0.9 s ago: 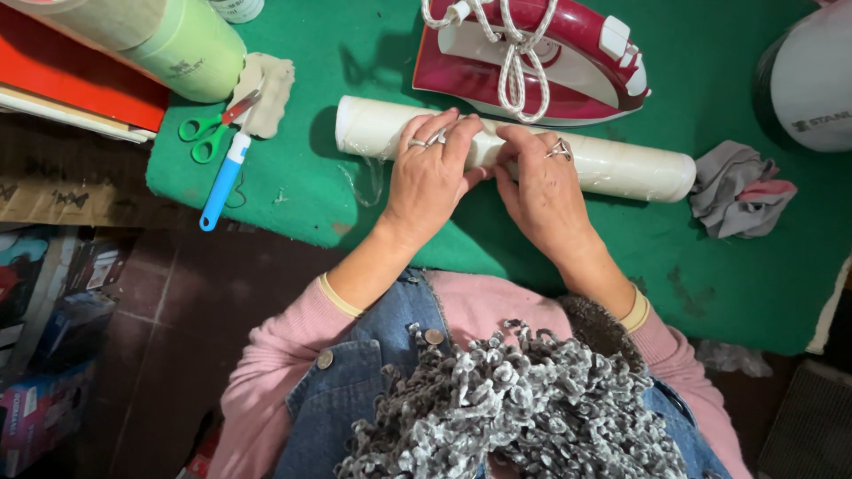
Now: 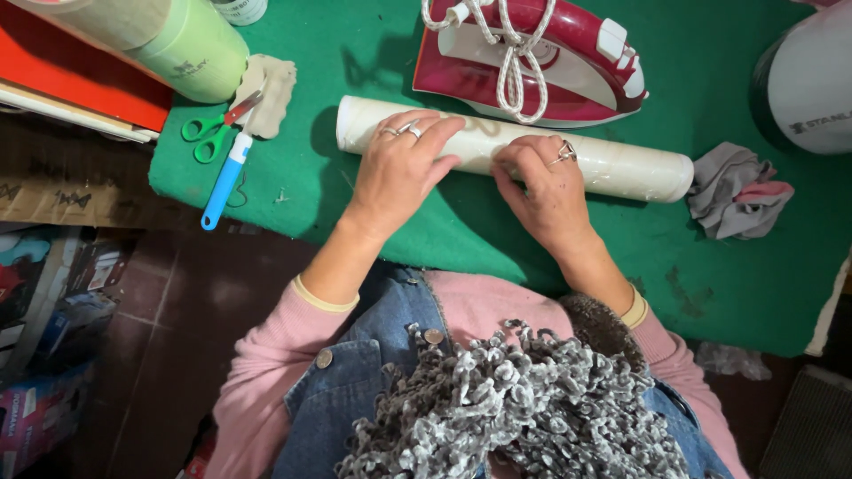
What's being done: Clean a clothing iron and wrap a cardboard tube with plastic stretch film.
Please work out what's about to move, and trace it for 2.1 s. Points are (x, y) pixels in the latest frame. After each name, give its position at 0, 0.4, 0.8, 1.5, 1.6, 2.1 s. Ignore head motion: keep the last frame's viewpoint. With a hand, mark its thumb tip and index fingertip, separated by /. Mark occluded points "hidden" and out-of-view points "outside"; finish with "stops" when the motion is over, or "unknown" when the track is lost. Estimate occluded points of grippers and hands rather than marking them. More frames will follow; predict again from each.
left hand: (457, 162)/(463, 121) (459, 154)/(467, 117) (458, 153)/(464, 126) (393, 160)/(385, 132) (386, 160)/(380, 136) (379, 156)/(373, 147)

